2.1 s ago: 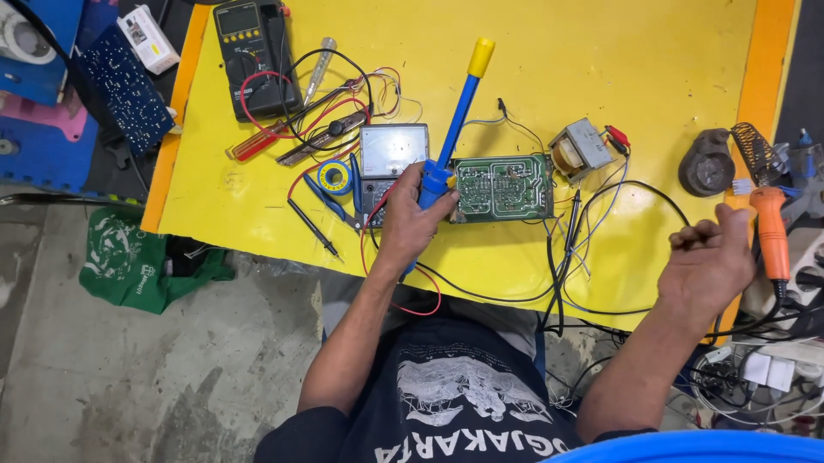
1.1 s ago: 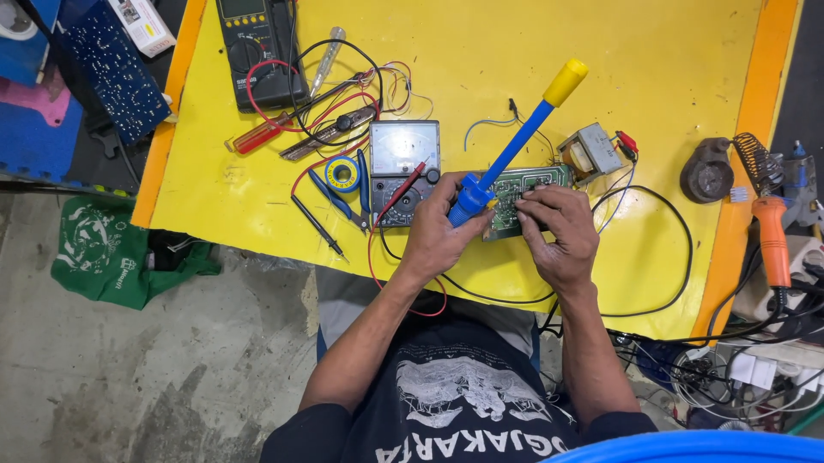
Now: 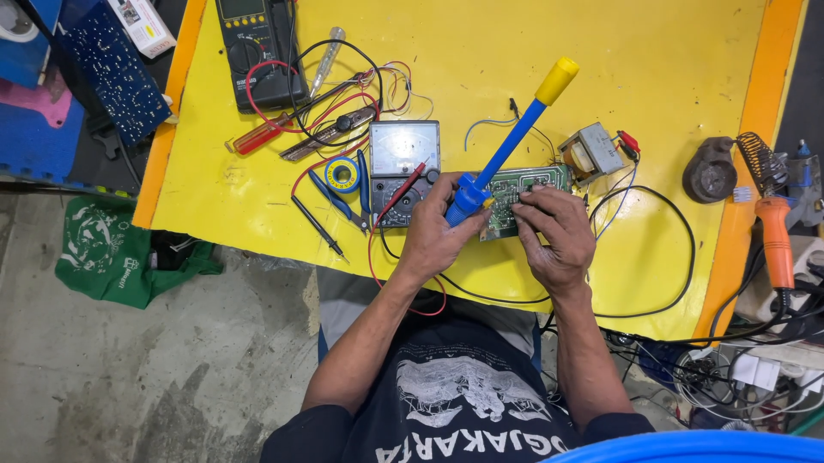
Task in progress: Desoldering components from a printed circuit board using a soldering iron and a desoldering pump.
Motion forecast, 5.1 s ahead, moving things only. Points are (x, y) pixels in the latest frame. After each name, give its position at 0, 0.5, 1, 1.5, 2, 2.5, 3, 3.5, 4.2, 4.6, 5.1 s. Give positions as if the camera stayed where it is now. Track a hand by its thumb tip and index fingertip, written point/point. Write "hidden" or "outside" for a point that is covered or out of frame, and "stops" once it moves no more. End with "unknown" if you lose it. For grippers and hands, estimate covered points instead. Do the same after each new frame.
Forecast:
blue desoldering pump with yellow cap: (475, 190) (476, 192) (476, 192) (475, 191) (466, 180) (395, 71) (404, 89) stops
red multimeter probe: (403, 186) (403, 186) (403, 186) (403, 186) (403, 186) (403, 186) (403, 186) (414, 184) (449, 209) (440, 201) (464, 197)
black multimeter probe: (586, 203) (586, 203) (586, 203) (586, 203) (586, 203) (586, 203) (586, 203) (586, 203) (629, 259) (551, 241) (526, 233)
left hand: (488, 216)/(473, 184) (488, 218)/(474, 186) (488, 219)/(474, 185) (488, 217)/(474, 185) (481, 208)/(465, 176) (403, 100)/(378, 52) (400, 193)/(392, 169) (397, 203)/(393, 197) (454, 250)/(453, 234) (449, 197)/(460, 198) (471, 200)/(472, 176)
right hand: (517, 211)/(516, 208) (516, 212)/(514, 207) (517, 211)/(514, 203) (516, 210)/(513, 201) (511, 205)/(507, 194) (501, 200)/(500, 189) (507, 201)/(501, 191) (610, 203)/(613, 201) (639, 242)/(660, 244) (527, 215)/(546, 198) (506, 208)/(514, 202)

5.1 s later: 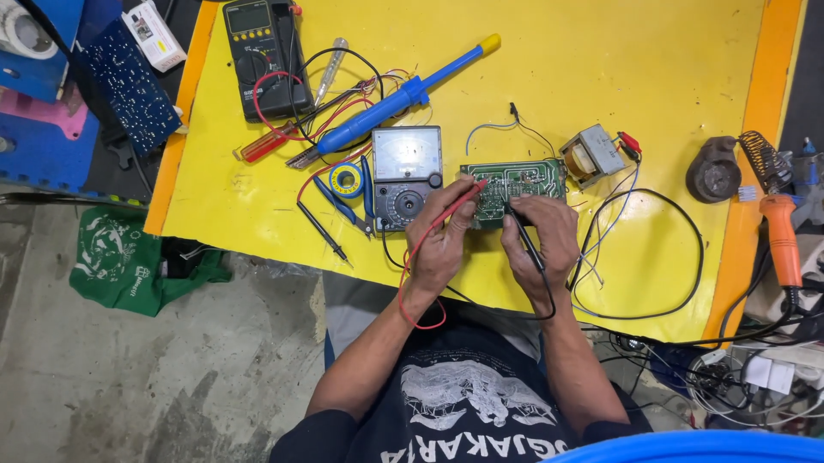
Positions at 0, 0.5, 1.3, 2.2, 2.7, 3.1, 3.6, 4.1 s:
left hand: (469, 204)/(469, 180) (470, 203)/(473, 190) (475, 208)/(479, 195) stops

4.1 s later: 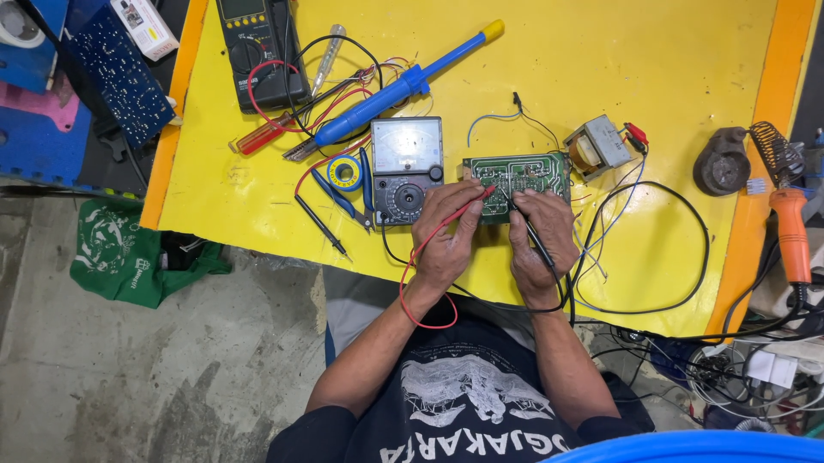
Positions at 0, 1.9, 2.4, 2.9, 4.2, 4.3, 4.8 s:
black multimeter probe: (534, 234) (542, 223) stops
right hand: (509, 211)/(517, 201) (515, 198)/(518, 192) stops

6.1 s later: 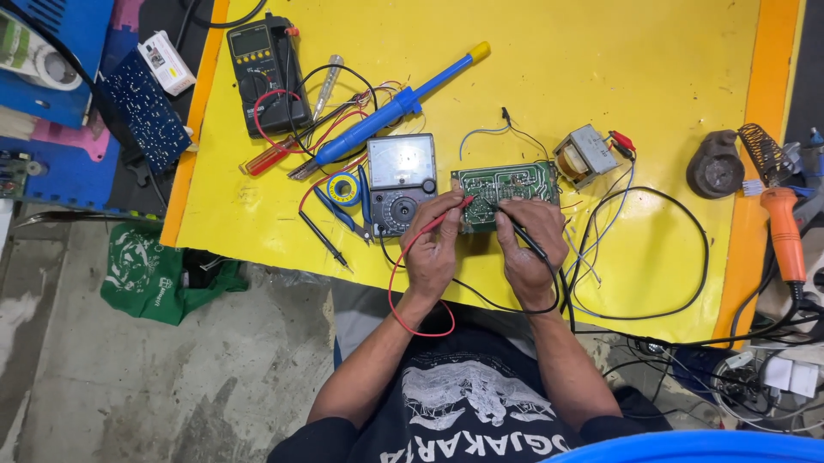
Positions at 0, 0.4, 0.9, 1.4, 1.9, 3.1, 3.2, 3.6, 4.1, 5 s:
blue desoldering pump with yellow cap: (395, 108) (395, 108) (395, 108) (395, 108) (395, 108) (451, 231) (472, 260) (506, 282) (418, 200) (350, 167)
red multimeter probe: (447, 213) (461, 206) (462, 202) (461, 200) (396, 185) (383, 186) (383, 186) (383, 186) (383, 186) hidden
black multimeter probe: (523, 233) (532, 229) (530, 226) (536, 226) (627, 212) (627, 212) (627, 212) (627, 212) hidden hidden
orange soldering iron: (781, 221) (781, 221) (781, 221) (781, 221) (781, 221) (704, 212) (633, 211) (541, 236) (627, 217) (582, 222)
left hand: (454, 209)/(461, 200) (462, 205)/(468, 196) (463, 204)/(470, 197) (461, 203)/(468, 190) (375, 190)/(394, 145) (444, 241)/(428, 231) (463, 270)/(449, 254) (489, 280)/(488, 275) (428, 239)/(441, 187) (320, 178)/(362, 131)
right hand: (495, 212)/(499, 206) (496, 211)/(500, 205) (496, 212)/(500, 205) (505, 210)/(512, 201) (656, 239)/(677, 203) (738, 253)/(716, 207) (676, 242)/(641, 202) (554, 259)/(537, 219) (622, 221)/(635, 204) (574, 216)/(575, 204)

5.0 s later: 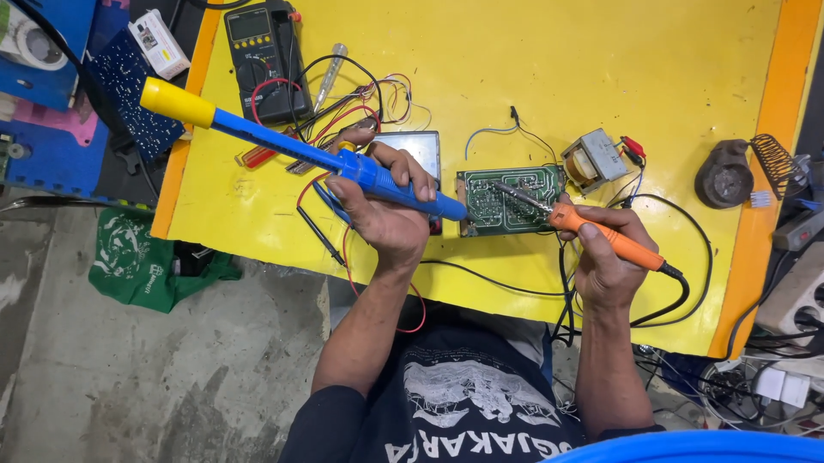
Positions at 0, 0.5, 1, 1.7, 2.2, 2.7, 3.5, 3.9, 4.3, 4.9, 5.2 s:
blue desoldering pump with yellow cap: (355, 168) (354, 173) (354, 174) (359, 176) (358, 176) (359, 178) (361, 182) (359, 181) (360, 181) (383, 155) (393, 153)
left hand: (324, 181)/(369, 131) (326, 192)/(367, 141) (330, 194)/(368, 145) (335, 197)/(372, 143) (336, 197)/(372, 143) (339, 199)/(372, 147) (349, 208)/(375, 151) (352, 204)/(377, 150) (354, 204)/(377, 149) (386, 172)/(405, 130) (400, 173)/(416, 134)
right hand: (584, 226)/(585, 213) (587, 231)/(588, 224) (587, 229)/(587, 221) (594, 228)/(592, 222) (584, 229)/(584, 222) (580, 234)/(586, 221) (579, 229)/(583, 223) (580, 228)/(584, 220) (577, 229)/(583, 221) (579, 231)/(584, 230) (580, 229)/(583, 229)

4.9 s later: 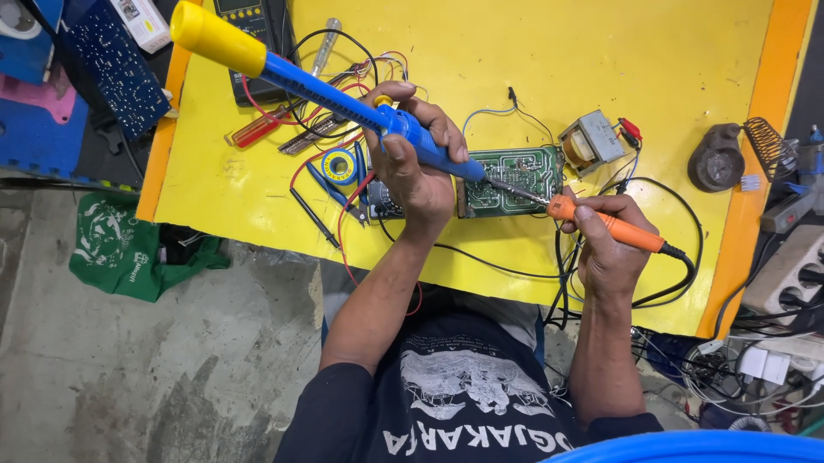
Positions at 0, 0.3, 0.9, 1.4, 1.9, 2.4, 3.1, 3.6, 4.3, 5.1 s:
blue desoldering pump with yellow cap: (389, 122) (399, 121) (471, 228) (519, 275) (335, 124) (402, 127) (401, 121) (401, 120) (445, 85) (428, 167)
orange soldering iron: (587, 219) (589, 218) (742, 236) (590, 245) (571, 254) (555, 262) (551, 259) (546, 262) (547, 263) (676, 269)
left hand: (393, 139)/(411, 98) (407, 141)/(421, 103) (475, 246)/(478, 201) (497, 277)/(522, 248) (352, 134)/(375, 83) (395, 151)/(418, 96) (393, 142)/(415, 92) (393, 141)/(413, 93) (456, 94)/(464, 60) (445, 182)/(427, 163)
right hand: (580, 209)/(585, 209) (581, 207)/(584, 207) (765, 264)/(758, 219) (592, 278)/(586, 230) (550, 258)/(565, 239) (538, 258)/(536, 252) (536, 256)/(530, 251) (532, 259)/(522, 255) (538, 264)/(530, 249) (660, 266)/(676, 251)

